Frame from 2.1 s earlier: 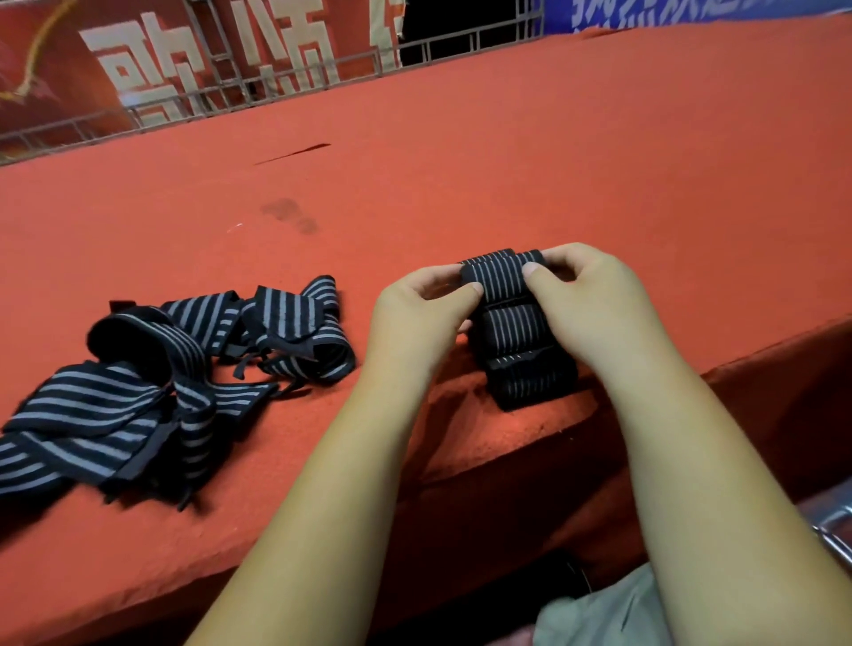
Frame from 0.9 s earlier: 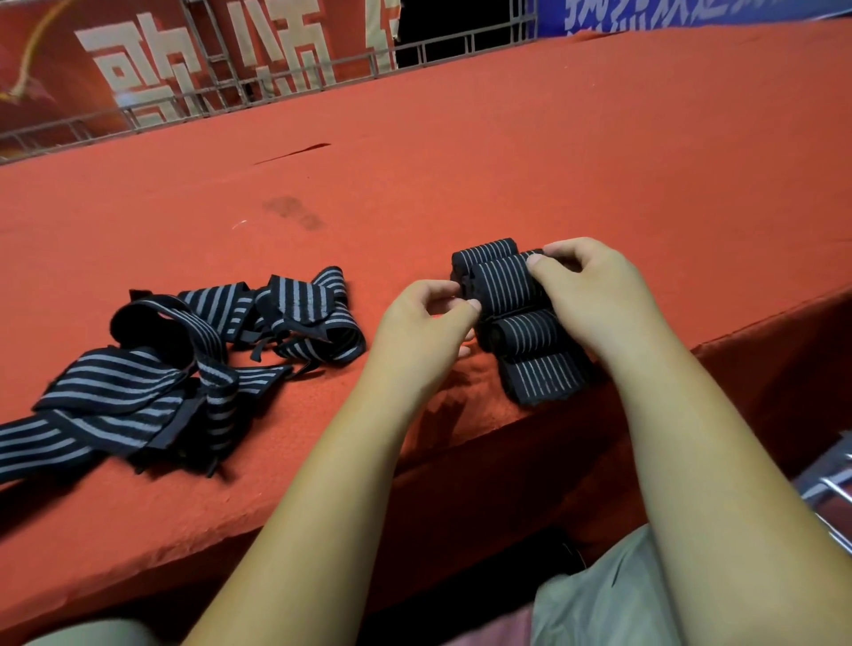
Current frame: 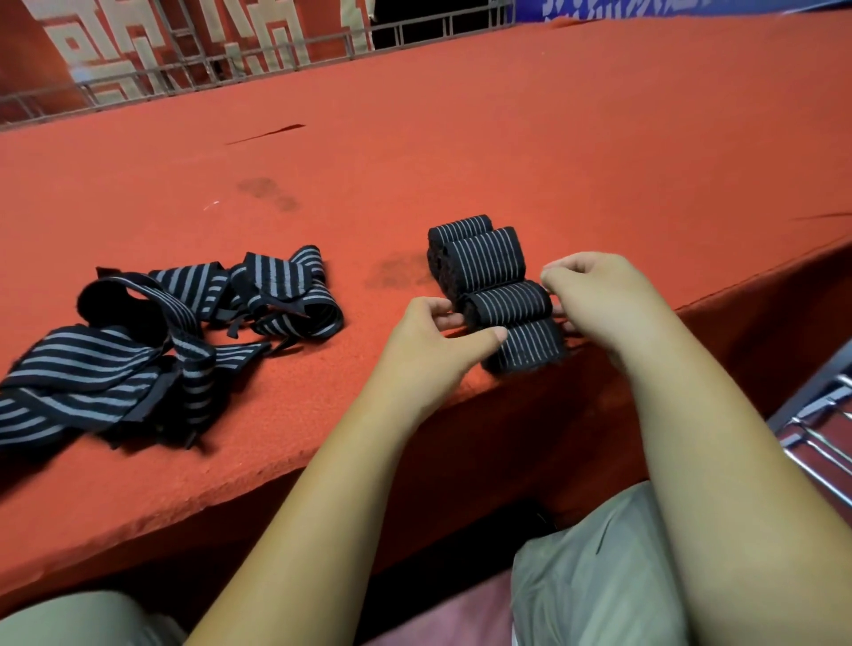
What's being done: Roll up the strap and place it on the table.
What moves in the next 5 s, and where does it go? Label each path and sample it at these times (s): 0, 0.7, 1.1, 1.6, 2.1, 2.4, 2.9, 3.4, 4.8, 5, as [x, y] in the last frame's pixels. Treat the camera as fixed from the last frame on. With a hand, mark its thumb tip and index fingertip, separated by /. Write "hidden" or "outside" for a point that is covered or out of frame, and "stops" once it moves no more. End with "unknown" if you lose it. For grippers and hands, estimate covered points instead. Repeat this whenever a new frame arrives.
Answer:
rolled black pinstriped strap: [483, 260] [483, 260] [483, 260] [510, 324] [509, 331] [511, 335] [515, 352] [512, 347] [471, 298] [463, 296]
rolled black pinstriped strap: [507, 305] [509, 296] [519, 319] hidden hidden hidden [496, 323] stops
rolled black pinstriped strap: [528, 346] [521, 343] [531, 346] [558, 281] [535, 277] [529, 278] [528, 277] [522, 280] [543, 261] [526, 261]
left hand: [502, 326]/[454, 299] [475, 312]/[451, 308] [476, 329]/[461, 324] [475, 337]/[471, 339] [492, 326]/[482, 340] [496, 354]/[451, 329] [493, 371]/[493, 332] [494, 359]/[489, 331] [444, 295]/[459, 323] [436, 291]/[454, 310]
right hand: [547, 276]/[534, 284] [530, 369]/[513, 309] [530, 315]/[544, 334] [570, 254]/[579, 278] [548, 264]/[546, 288] [543, 268]/[544, 284] [542, 271]/[549, 274] [535, 274]/[544, 272] [556, 256]/[555, 261] [537, 261]/[530, 268]

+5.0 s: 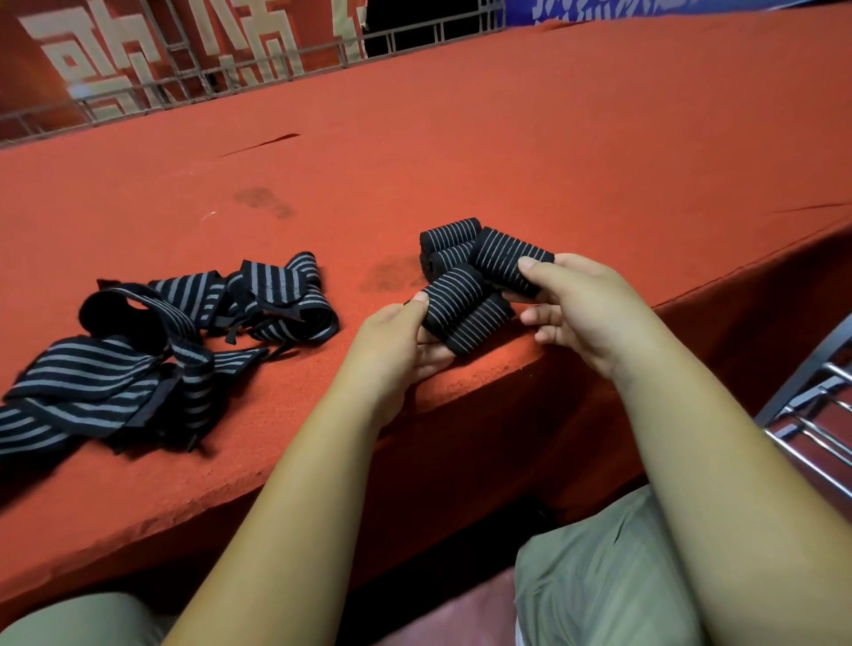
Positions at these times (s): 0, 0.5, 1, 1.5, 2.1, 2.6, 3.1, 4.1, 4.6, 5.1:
rolled black pinstriped strap: [450, 296] [451, 297] [424, 285] [401, 273] [379, 281] [367, 298] [342, 304] [327, 298] [335, 297] [355, 307]
rolled black pinstriped strap: [478, 325] [478, 325] [478, 325] [461, 302] [452, 302] [444, 309] [404, 356] [394, 325] [405, 322] [432, 338]
rolled black pinstriped strap: [513, 261] [509, 260] [510, 259] [528, 256] [548, 293] [538, 292] stops
left hand: [427, 293]/[446, 310] [474, 295]/[453, 281] [423, 301]/[436, 301] [398, 285]/[415, 282] [385, 295]/[400, 287] [372, 311]/[390, 302] [347, 315]/[370, 304] [311, 318]/[317, 294] [335, 325]/[322, 288] [351, 339]/[343, 292]
right hand: [524, 261]/[518, 268] [521, 258]/[519, 264] [519, 259]/[520, 262] [541, 253]/[543, 257] [562, 279]/[584, 279] [461, 320]/[449, 268] [417, 365]/[411, 318] [423, 332]/[416, 260] [440, 334]/[432, 296] [445, 306]/[482, 334]

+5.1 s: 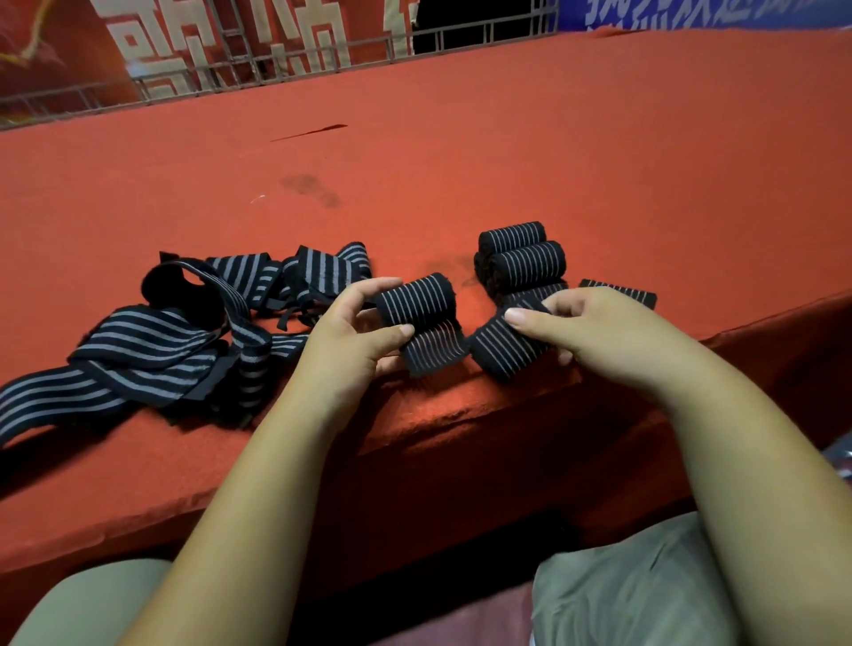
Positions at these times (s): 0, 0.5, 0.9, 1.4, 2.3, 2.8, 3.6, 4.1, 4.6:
rolled black pinstriped strap: [415, 302] [416, 314] [418, 313] [445, 285] [497, 292] [526, 279] [578, 251] [545, 278] [545, 282]
rolled black pinstriped strap: [507, 342] [521, 339] [522, 345] [522, 345] [522, 345] [522, 345] [553, 326] stops
left hand: [408, 335]/[405, 286] [409, 340]/[405, 294] [410, 345]/[408, 293] [427, 325]/[427, 271] [470, 302]/[467, 272] [493, 309]/[487, 263] [532, 345]/[517, 318] [532, 341]/[509, 287] [535, 339]/[498, 288]
right hand: [513, 310]/[543, 342] [531, 297]/[559, 360] [540, 283]/[552, 281] [484, 282]/[478, 256] [526, 279]/[512, 262] [553, 299]/[545, 258] [595, 274]/[599, 234] [567, 289]/[567, 249] [618, 318]/[624, 275]

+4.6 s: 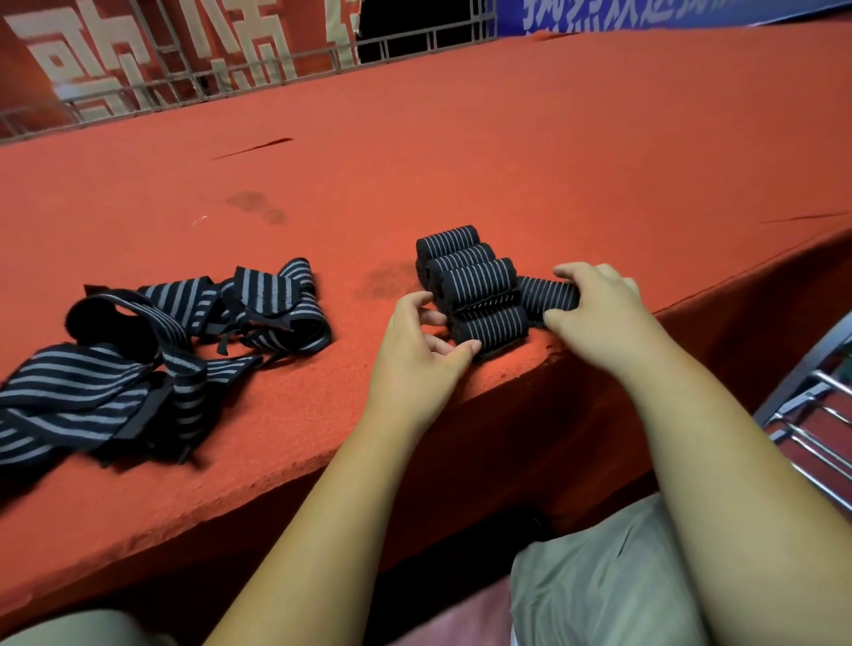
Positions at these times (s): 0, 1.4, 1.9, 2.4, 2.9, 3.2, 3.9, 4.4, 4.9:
rolled black pinstriped strap: [547, 300] [464, 240] [465, 243] [500, 238] stops
long black strap with gray stripes: [277, 312] [277, 312] [277, 312] [277, 312] [251, 320] [237, 318] outside [56, 350] [145, 383]
left hand: [473, 340]/[435, 293] [446, 270]/[436, 250] [439, 269]/[429, 251] [261, 280]/[264, 264] [232, 385]/[217, 340] [184, 387]/[207, 339] [16, 328]/outside outside [148, 374]/[129, 338]
right hand: [551, 312]/[555, 270] [491, 235]/[486, 212] [499, 234]/[505, 213] [360, 219]/[353, 210] [256, 348]/[262, 294] [283, 335]/[269, 298] [78, 308]/[44, 297] [112, 300]/[110, 278] [164, 316]/[159, 303]

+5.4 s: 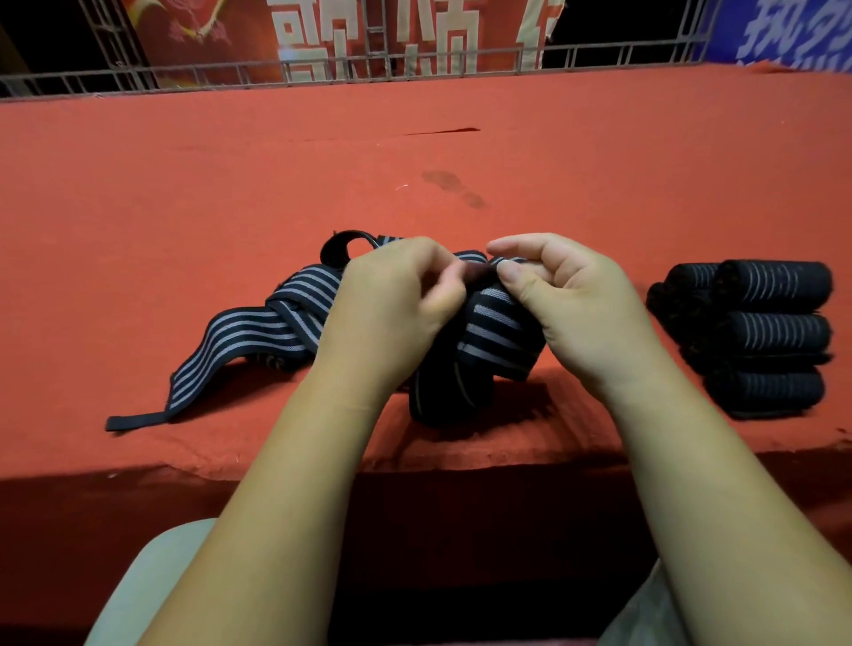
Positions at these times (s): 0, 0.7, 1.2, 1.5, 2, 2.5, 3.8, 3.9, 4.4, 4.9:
long black strap with gray stripes: [486, 333] [464, 333] [462, 350] [460, 359] [445, 379] [514, 372] [570, 383] [570, 382] [567, 418] [567, 419]
left hand: [449, 269]/[448, 281] [400, 223]/[415, 249] [358, 232]/[373, 254] [355, 255]/[363, 274] [373, 243]/[381, 279] [495, 295]/[476, 267] [513, 415]/[531, 347] [522, 414]/[511, 346] [516, 518]/[530, 418] [521, 470]/[515, 392]
right hand: [509, 272]/[494, 256] [508, 288]/[471, 324] [481, 353]/[470, 343] [489, 371]/[508, 362] [484, 341]/[506, 407] [526, 288]/[529, 315] [612, 291]/[596, 296] [611, 291]/[598, 300] [594, 301]/[590, 304] [600, 303]/[587, 302]

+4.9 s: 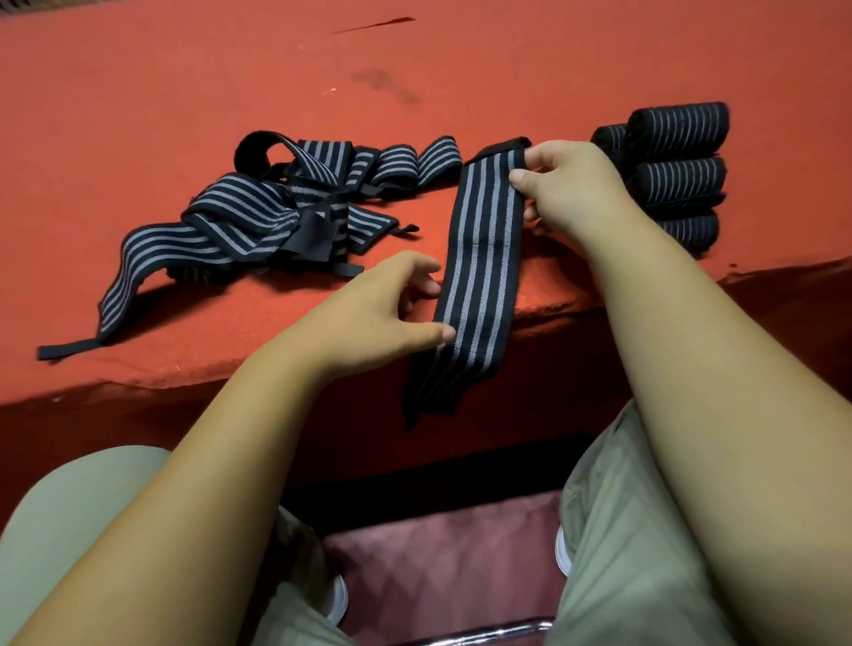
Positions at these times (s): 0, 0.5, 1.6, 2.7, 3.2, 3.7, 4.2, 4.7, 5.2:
long black strap with gray stripes: [479, 280] [487, 288] [541, 270] [538, 292] stops
long black strap with gray stripes: [386, 168] [386, 168] [386, 168] [418, 143] [425, 103] [433, 155] [447, 158] [408, 113] [354, 68]
left hand: [448, 338]/[441, 271] [480, 149]/[472, 169] [491, 192]/[494, 167] [413, 134]/[423, 119] [411, 90]/[414, 111] [438, 104]/[440, 119] [409, 82]/[389, 68] [390, 30]/[406, 70] outside
right hand: [519, 175]/[508, 176] [528, 158]/[513, 160] [552, 194]/[524, 178] [493, 156]/[481, 140] [465, 95]/[482, 67] [472, 99]/[460, 87] [475, 80]/[458, 85] [445, 91]/[456, 38] [380, 5]/[370, 30]

